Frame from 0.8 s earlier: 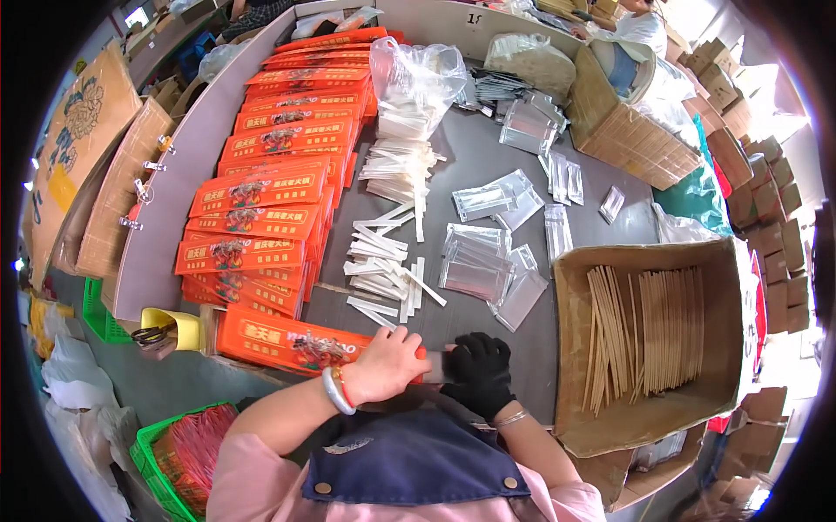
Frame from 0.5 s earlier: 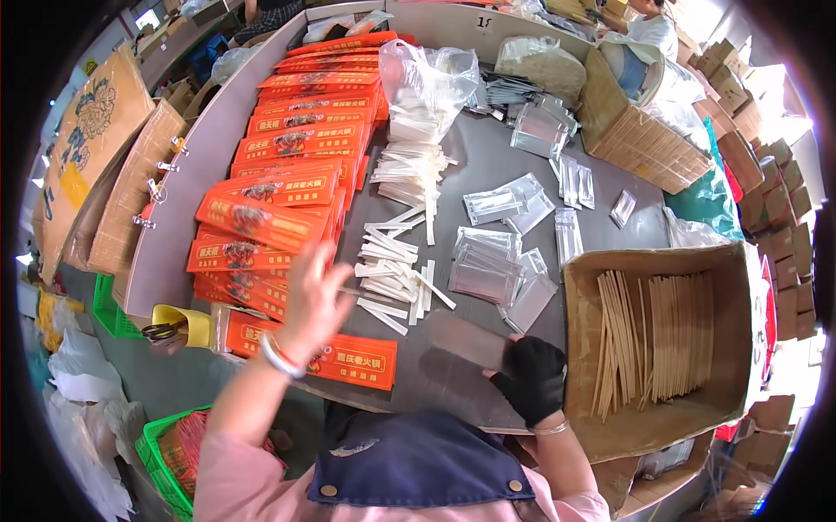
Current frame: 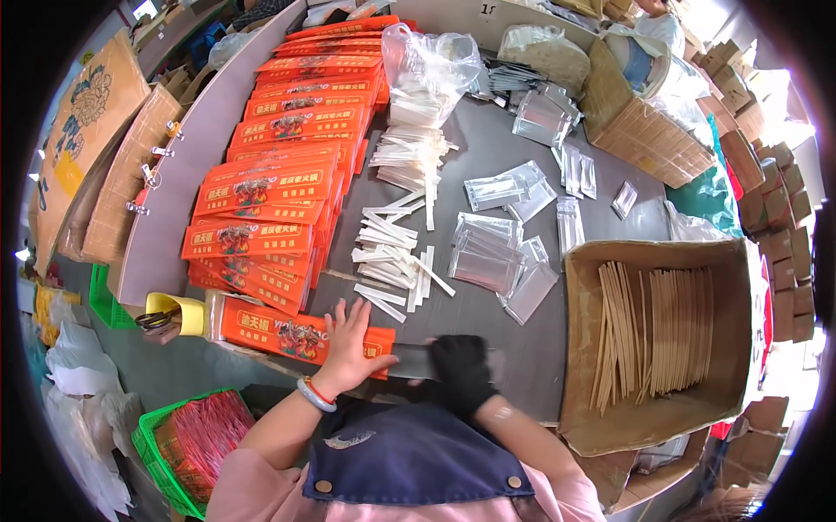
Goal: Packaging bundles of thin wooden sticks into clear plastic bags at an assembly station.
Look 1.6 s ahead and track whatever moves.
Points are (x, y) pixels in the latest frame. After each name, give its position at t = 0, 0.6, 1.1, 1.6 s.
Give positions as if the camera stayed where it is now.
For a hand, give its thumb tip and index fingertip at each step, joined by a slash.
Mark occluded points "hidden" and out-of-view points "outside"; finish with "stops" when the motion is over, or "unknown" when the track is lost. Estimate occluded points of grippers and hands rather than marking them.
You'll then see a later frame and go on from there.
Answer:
red printed chopstick sleeve: (306, 338) (301, 336) (301, 336) (324, 346)
small clear plastic packet: hidden (483, 273) (467, 335) (431, 356)
pair of wooden chopsticks: hidden (603, 334) (576, 317) (443, 355)
left hand: (394, 357)/(365, 302) (461, 275)/(466, 266) (442, 338)/(439, 326) (412, 382)/(416, 336)
right hand: (423, 386)/(438, 345) (592, 365)/(602, 362) (585, 368)/(589, 360) (480, 364)/(480, 350)

